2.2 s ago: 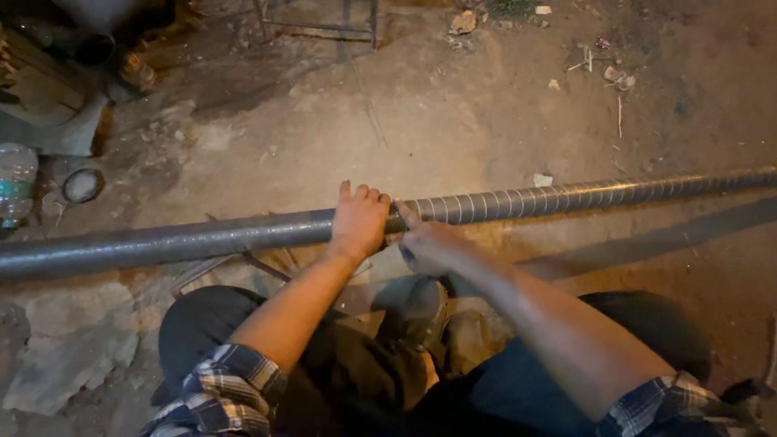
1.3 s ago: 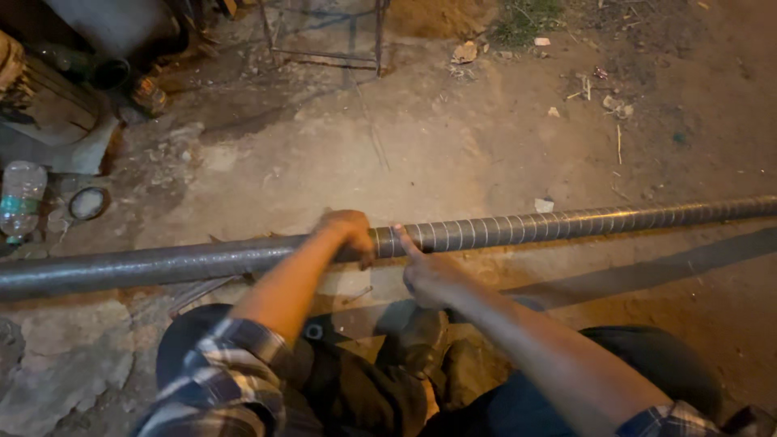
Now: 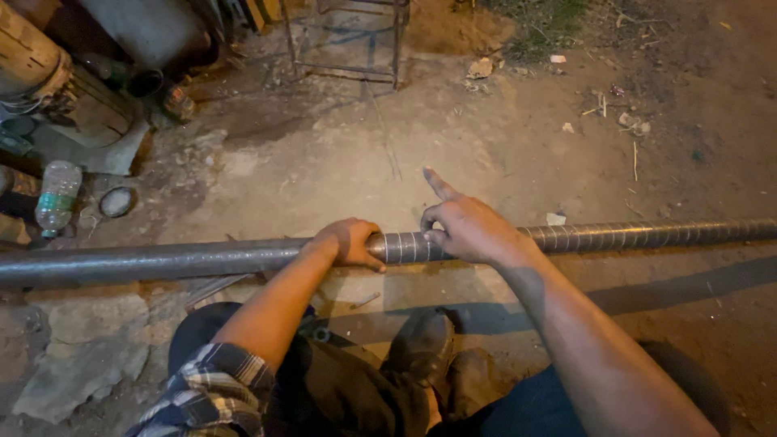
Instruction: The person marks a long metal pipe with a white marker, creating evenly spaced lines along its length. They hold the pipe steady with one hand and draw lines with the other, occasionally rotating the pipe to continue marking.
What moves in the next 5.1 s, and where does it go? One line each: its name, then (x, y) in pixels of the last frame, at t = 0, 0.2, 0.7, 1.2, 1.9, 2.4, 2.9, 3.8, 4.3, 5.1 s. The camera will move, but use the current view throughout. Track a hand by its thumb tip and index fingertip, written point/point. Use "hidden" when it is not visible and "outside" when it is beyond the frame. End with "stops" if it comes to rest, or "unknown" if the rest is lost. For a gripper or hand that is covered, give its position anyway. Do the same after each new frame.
small white chalk marker: (429, 237) (431, 238) (451, 243) (451, 245) (451, 245) (452, 248) (452, 248) (451, 247) (460, 242) (457, 242)
left hand: (382, 275)/(380, 235) (376, 275)/(379, 231) (382, 271)/(379, 230) (379, 271)/(377, 232) (383, 272)/(375, 232) (383, 270)/(374, 232) (384, 271)/(374, 236) (360, 275)/(368, 227) (352, 266)/(362, 238) (361, 280)/(364, 240)
right hand: (432, 239)/(429, 234) (435, 239)/(430, 235) (457, 243)/(450, 238) (458, 249)/(451, 241) (459, 250)/(451, 242) (458, 251)/(452, 243) (456, 253)/(452, 245) (458, 250)/(451, 243) (465, 247)/(459, 241) (462, 244)/(457, 240)

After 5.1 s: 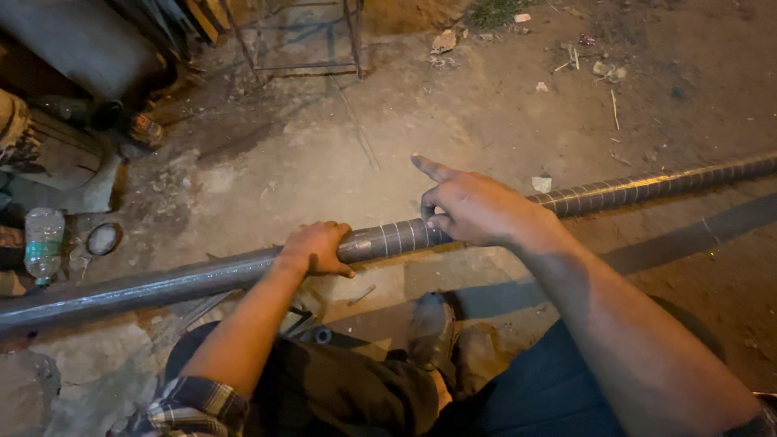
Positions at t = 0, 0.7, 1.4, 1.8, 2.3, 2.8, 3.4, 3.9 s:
small white chalk marker: (431, 223) (434, 224) (440, 241) (414, 237) (384, 228) (375, 234) (383, 233) (373, 225)
left hand: (349, 276)/(347, 236) (346, 271)/(350, 229) (338, 273)/(333, 237) (334, 266)/(333, 238) (339, 244)/(341, 235) (336, 249)/(338, 243) (341, 248)/(341, 243) (336, 255)/(338, 238)
right hand: (436, 224)/(431, 221) (440, 226)/(434, 221) (440, 243)/(436, 232) (414, 237)/(411, 229) (382, 230)/(379, 225) (371, 234)/(370, 229) (382, 234)/(383, 229) (373, 225)/(373, 223)

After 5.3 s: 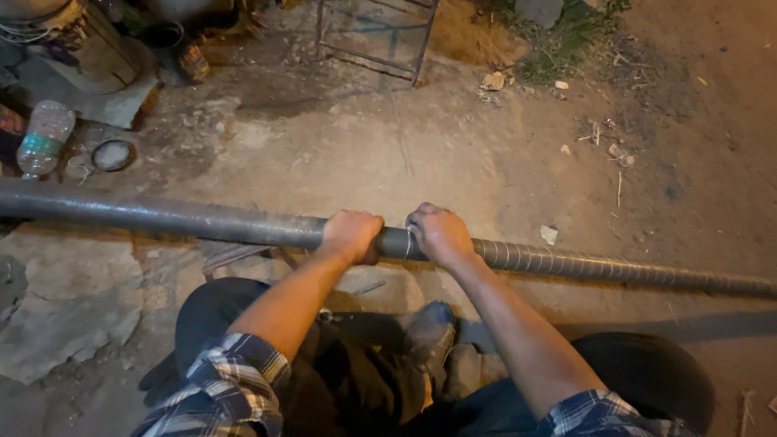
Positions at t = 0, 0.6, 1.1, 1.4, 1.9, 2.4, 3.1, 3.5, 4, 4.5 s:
small white chalk marker: (410, 228) (411, 230) (414, 228) (416, 229) (413, 230) (414, 231) (417, 233) (416, 233) (418, 216) (459, 215)
left hand: (371, 250)/(374, 234) (370, 265)/(376, 232) (378, 248)/(386, 230) (373, 264)/(377, 239) (375, 255)/(385, 231) (377, 247)/(384, 233) (377, 247)/(383, 235) (372, 267)/(381, 238) (378, 250)/(382, 238) (374, 253)/(383, 235)
right hand: (411, 227)/(409, 225) (413, 229)/(412, 228) (414, 224)/(411, 223) (416, 229)/(415, 228) (416, 228)/(411, 225) (414, 231)/(411, 230) (417, 233)/(413, 231) (417, 232)/(415, 232) (418, 216)/(418, 213) (448, 218)/(448, 214)

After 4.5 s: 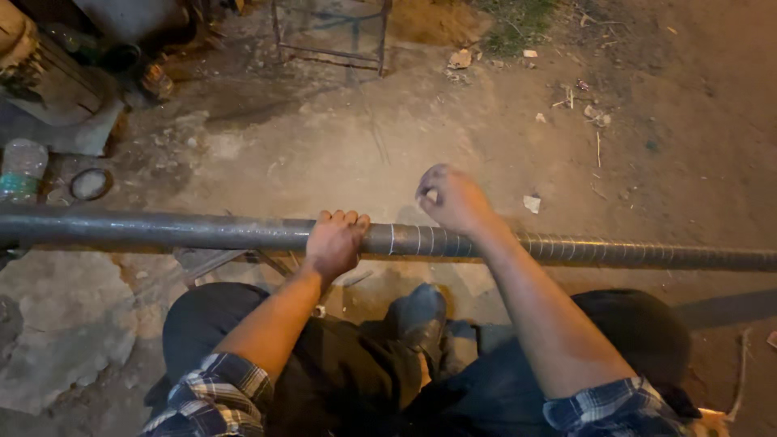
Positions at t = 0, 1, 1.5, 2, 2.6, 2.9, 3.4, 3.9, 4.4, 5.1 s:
long grey metal pipe: (390, 239) (400, 243) (399, 243) (387, 241) (371, 241) (377, 242) (386, 241) (374, 243) stops
left hand: (356, 245)/(363, 226) (391, 243)/(390, 225) (374, 263)/(371, 244) (364, 264)/(367, 233) (365, 257)/(368, 228) (366, 264)/(368, 232) (370, 265)/(378, 224) (360, 272)/(365, 228) (368, 262)/(371, 228) (370, 260)/(373, 232)
right hand: (420, 200)/(420, 196) (405, 282)/(409, 240) (409, 285)/(414, 238) (404, 284)/(410, 249) (376, 326)/(376, 320) (380, 334)/(377, 326) (419, 333)/(420, 331) (405, 324)/(407, 326) (391, 322)/(392, 321) (394, 322)/(393, 322)

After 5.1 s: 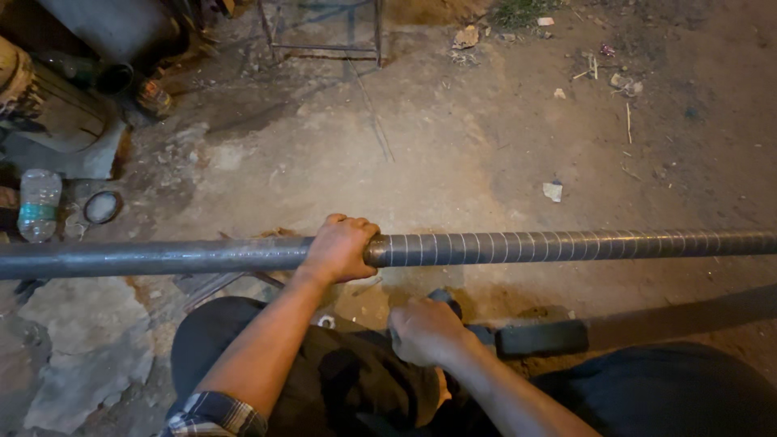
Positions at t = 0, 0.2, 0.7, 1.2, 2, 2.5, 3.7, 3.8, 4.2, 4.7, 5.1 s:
left hand: (372, 270)/(375, 240) (374, 272)/(374, 240) (381, 272)/(378, 240) (380, 269)/(380, 242) (384, 268)/(389, 232) (379, 270)/(387, 230) (382, 270)/(381, 240) stops
right hand: (400, 336)/(401, 335) (400, 337)/(400, 335) (406, 339)/(405, 336) (402, 340)/(404, 335) (407, 341)/(410, 335) (401, 341)/(402, 334) (411, 320)/(414, 318) (410, 316)/(415, 316) (404, 311)/(405, 309) stops

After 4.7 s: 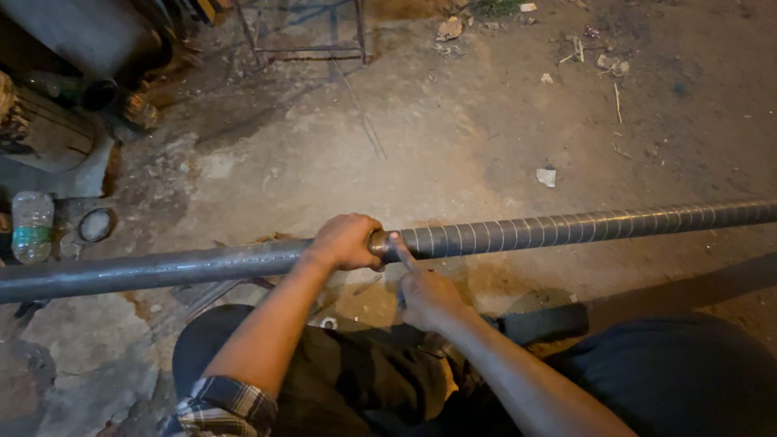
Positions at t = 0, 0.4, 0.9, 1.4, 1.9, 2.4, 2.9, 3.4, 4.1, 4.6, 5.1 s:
left hand: (379, 270)/(376, 242) (377, 271)/(376, 240) (375, 272)/(379, 230) (363, 276)/(363, 238) (365, 272)/(375, 226) (383, 271)/(379, 240) (385, 272)/(382, 239) (384, 272)/(381, 236) (383, 271)/(379, 239) (377, 260)/(380, 238) (378, 256)/(379, 242)
right hand: (403, 310)/(406, 304) (404, 310)/(405, 308) (400, 312)/(400, 309) (430, 262)/(431, 262) (444, 247)/(444, 243) (439, 249)/(435, 247) (446, 252)/(445, 250) (408, 301)/(411, 303) (422, 254)/(423, 249) (399, 305)/(402, 305) (401, 306)/(408, 310)

